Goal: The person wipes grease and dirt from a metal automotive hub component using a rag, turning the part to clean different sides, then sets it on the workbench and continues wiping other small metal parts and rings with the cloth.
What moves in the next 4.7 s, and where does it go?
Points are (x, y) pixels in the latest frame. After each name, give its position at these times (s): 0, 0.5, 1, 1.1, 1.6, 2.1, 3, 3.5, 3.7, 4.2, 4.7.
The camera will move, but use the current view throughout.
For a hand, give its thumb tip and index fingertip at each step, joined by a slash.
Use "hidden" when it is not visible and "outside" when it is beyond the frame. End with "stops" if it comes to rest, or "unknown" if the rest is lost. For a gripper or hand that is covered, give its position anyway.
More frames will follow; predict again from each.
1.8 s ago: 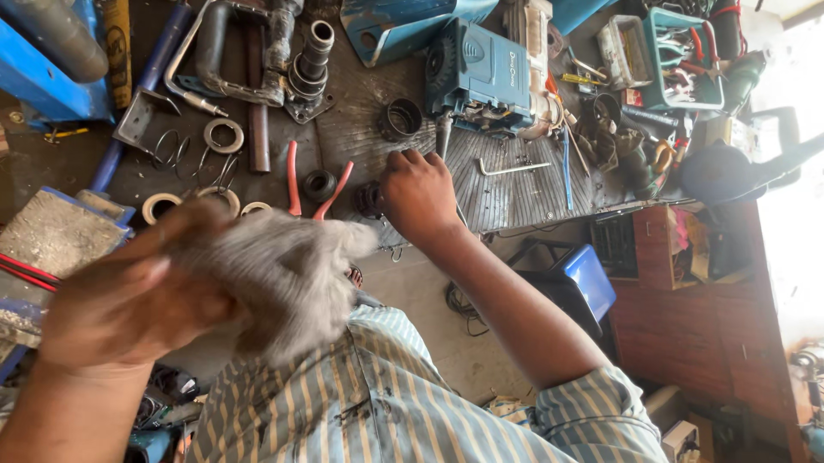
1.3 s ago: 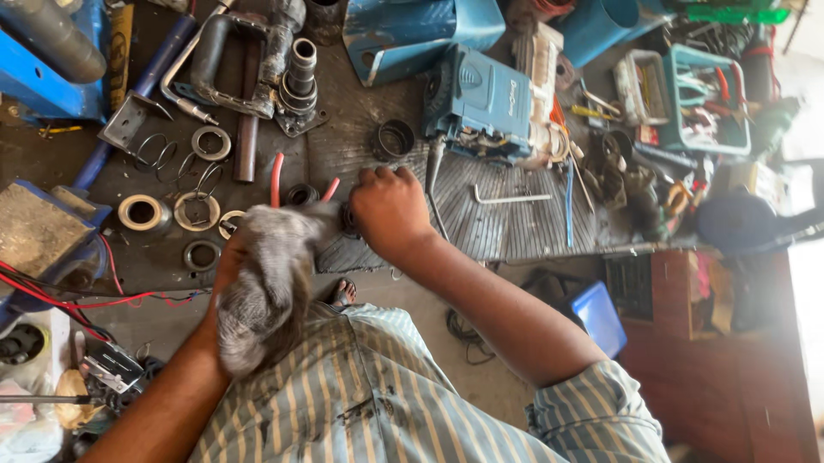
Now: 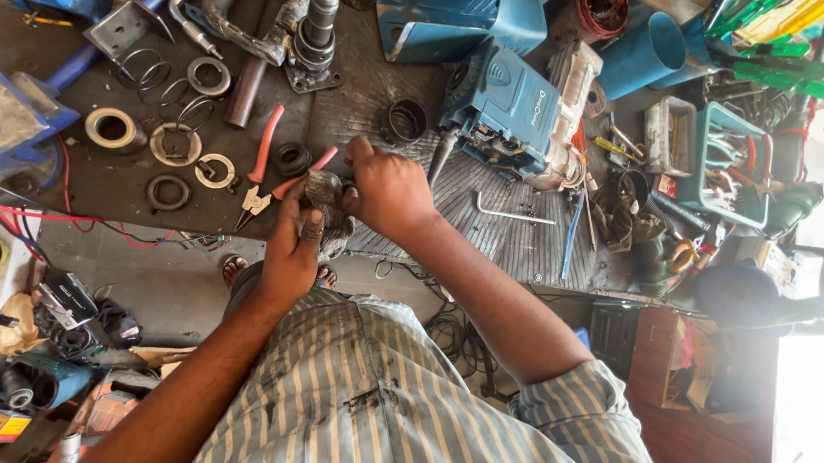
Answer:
grey rag: (327, 212) (297, 229) (339, 256) (329, 255) (315, 263) (349, 272) (351, 258) (339, 234) (335, 233) (288, 232) (243, 217)
left hand: (326, 199)/(314, 159) (268, 230)/(288, 167) (384, 236)/(387, 204) (376, 240)/(377, 206) (368, 229)/(357, 203) (371, 254)/(383, 231) (393, 243)/(391, 240) (385, 242)/(383, 200) (363, 235)/(363, 194) (304, 221)/(297, 215) (252, 210)/(253, 181)
right hand: (357, 193)/(359, 157) (396, 203)/(406, 158) (391, 228)/(404, 200) (393, 245)/(417, 212) (402, 238)/(392, 243) (433, 255)/(418, 252) (382, 276)/(381, 250) (381, 233)/(370, 225) (381, 222)/(368, 211) (312, 207)/(301, 199) (263, 230)/(266, 219)

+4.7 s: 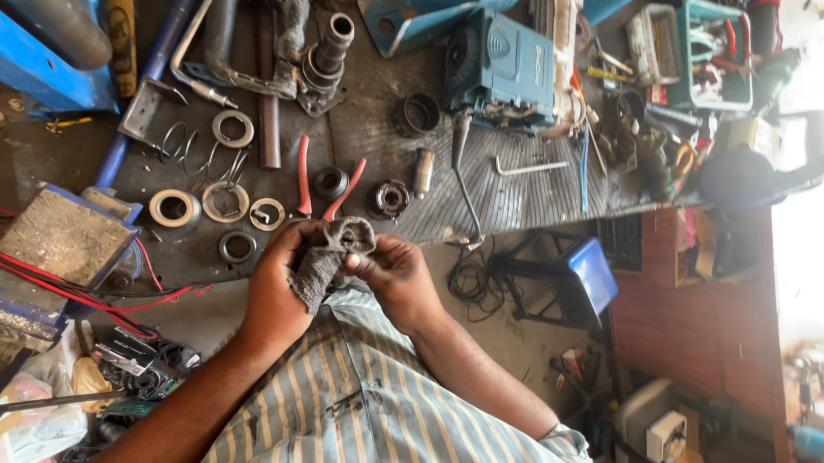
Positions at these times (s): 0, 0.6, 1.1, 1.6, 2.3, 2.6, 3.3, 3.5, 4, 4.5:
grey rag: (330, 257) (339, 284) (326, 282) (330, 272) (371, 224) (387, 247) (344, 248) (346, 244) (325, 258) (207, 289)
left hand: (340, 251)/(332, 225) (346, 288)/(346, 248) (329, 262)/(331, 255) (349, 259)/(364, 231) (374, 229)/(356, 220) (393, 241)/(398, 222) (344, 234)/(353, 229) (326, 224)/(351, 203) (311, 219)/(351, 206) (190, 272)/(232, 218)
right hand: (347, 261)/(341, 250) (363, 255)/(352, 255) (317, 301)/(340, 296) (349, 264)/(350, 260) (381, 225)/(390, 224) (406, 210)/(388, 226) (370, 222)/(359, 209) (373, 223)/(365, 200) (359, 235)/(359, 211) (334, 151)/(330, 121)

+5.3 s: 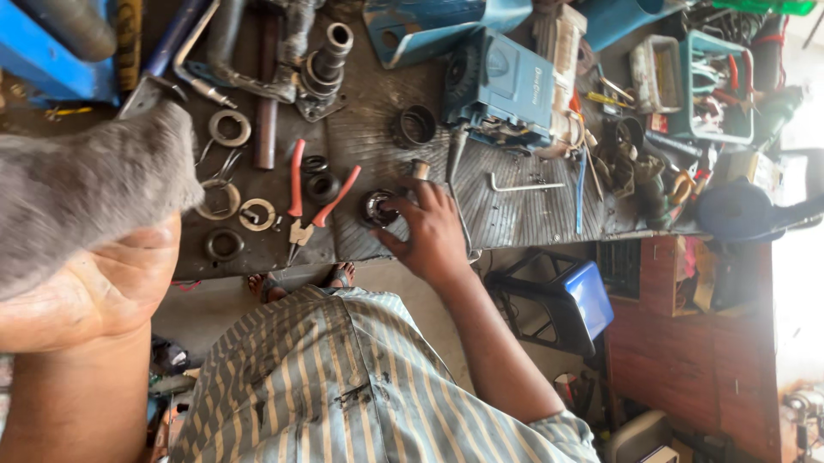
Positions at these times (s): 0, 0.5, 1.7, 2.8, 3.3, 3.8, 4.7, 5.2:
grey rag: (90, 193) (314, 250) (394, 242) (377, 234) (365, 242) (347, 257) (334, 334) (330, 349)
black notched hub sleeve: (379, 207) (379, 208) (395, 216) (386, 212) (383, 201) (369, 245) (341, 332) hidden
greasy toothed inner ring: hidden hidden hidden (409, 202) (414, 215) (408, 229) (363, 234) (363, 234)
left hand: (93, 258)/(100, 200) (310, 270)/(330, 241) (413, 236)/(404, 202) (382, 225)/(383, 188) (362, 228)/(354, 201) (352, 253)/(373, 201) (312, 349)/(334, 300) (302, 350)/(335, 302)
right hand: (379, 234)/(391, 204) (389, 230)/(392, 182) (416, 248)/(400, 201) (409, 229)/(393, 200) (443, 233)/(432, 197) (423, 255)/(435, 247) (393, 333)/(386, 320) (336, 364)/(326, 357)

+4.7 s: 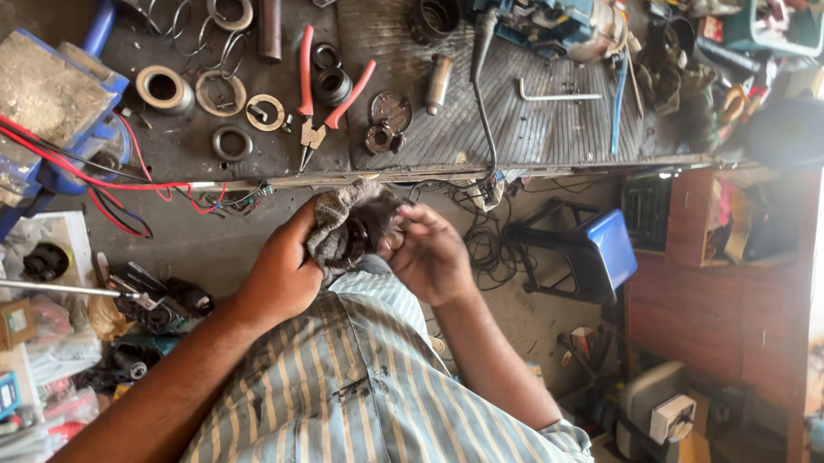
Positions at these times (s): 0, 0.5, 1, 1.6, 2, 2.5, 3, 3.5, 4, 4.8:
grey rag: (350, 225) (347, 247) (362, 250) (344, 252) (348, 230) (399, 182) (400, 202) (419, 184) (437, 148) (454, 157)
black notched hub sleeve: (358, 238) hidden hidden hidden (393, 228) hidden hidden hidden hidden hidden
left hand: (328, 244)/(350, 189) (317, 246)/(350, 195) (336, 257)/(360, 225) (365, 228)/(378, 210) (375, 209)/(389, 177) (379, 198)/(391, 149) (379, 199)/(388, 187) (398, 187)/(413, 154) (410, 131)/(422, 120) (425, 167)/(438, 141)
right hand: (414, 225)/(406, 210) (354, 265)/(343, 257) (361, 255)/(365, 245) (359, 243)/(361, 239) (408, 221)/(423, 221) (411, 206)/(430, 206) (397, 241)/(427, 215) (431, 209)/(441, 196) (495, 160)/(486, 142) (474, 167)/(458, 137)

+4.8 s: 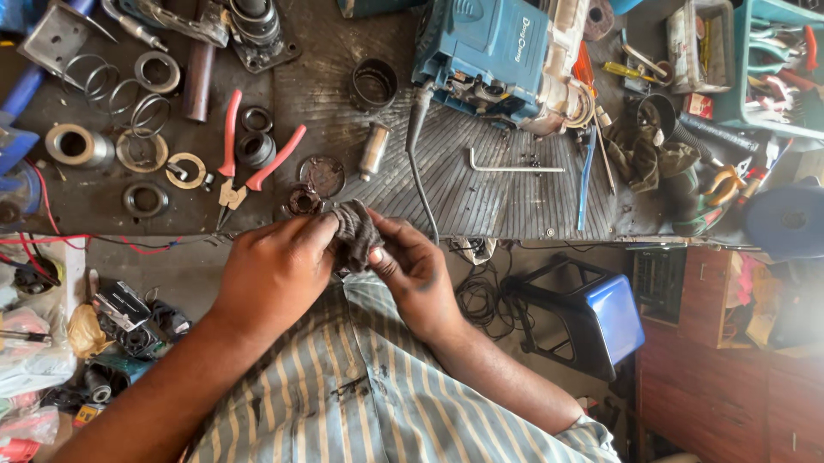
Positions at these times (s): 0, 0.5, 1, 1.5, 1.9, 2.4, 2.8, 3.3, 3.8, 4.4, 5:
grey rag: (353, 237) (380, 240) (378, 249) (378, 242) (358, 253) (358, 266) (379, 254) (380, 244) (397, 272) (379, 272) (385, 277)
black notched hub sleeve: hidden hidden hidden hidden (379, 258) (404, 236) (380, 227) (344, 214) (376, 237) hidden hidden
left hand: (320, 246)/(332, 220) (354, 250)/(372, 216) (348, 247)/(359, 229) (360, 230)/(347, 231) (351, 221)/(346, 213) (358, 267)/(374, 233) (365, 266)/(362, 242) (332, 250)/(332, 217) (342, 261)/(357, 243) (351, 288)/(363, 261) (355, 284)/(375, 256)
right hand: (371, 250)/(367, 214) (394, 246)/(385, 242) (397, 247)/(376, 240) (395, 248)/(374, 239) (435, 233)/(385, 242) (436, 249)/(404, 229) (419, 235)/(386, 226) (455, 237)/(434, 215) (446, 272)/(441, 245) (401, 271)/(388, 245) (396, 264)/(399, 252)

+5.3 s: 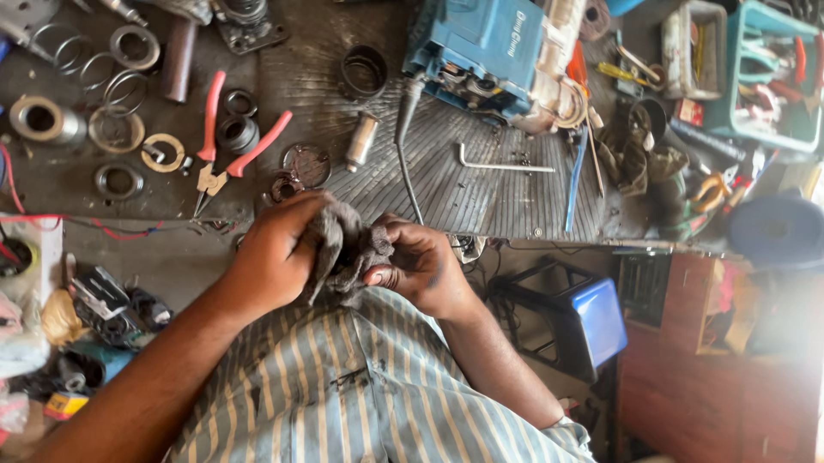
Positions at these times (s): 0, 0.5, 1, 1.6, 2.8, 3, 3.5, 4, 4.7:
grey rag: (344, 251) (383, 235) (392, 210) (368, 218) (202, 268) (222, 271) (339, 313) (267, 288) (196, 236)
black notched hub sleeve: hidden hidden hidden hidden (189, 242) (153, 208) (242, 73) (234, 64) (234, 64)
left hand: (323, 233)/(344, 217) (379, 241)/(385, 225) (370, 221)/(378, 175) (346, 218)/(343, 183) (103, 267)/(104, 223) (45, 221)/(47, 177) (219, 45)/(216, 2) (235, 280)/(257, 249) (145, 273)/(196, 243)
right hand: (372, 280)/(370, 255) (414, 204)/(397, 212) (429, 178)/(411, 186) (400, 191)/(388, 188) (216, 275)/(212, 264) (287, 267)/(288, 256) (354, 319)/(362, 301) (300, 321)/(312, 277) (285, 239)/(299, 181)

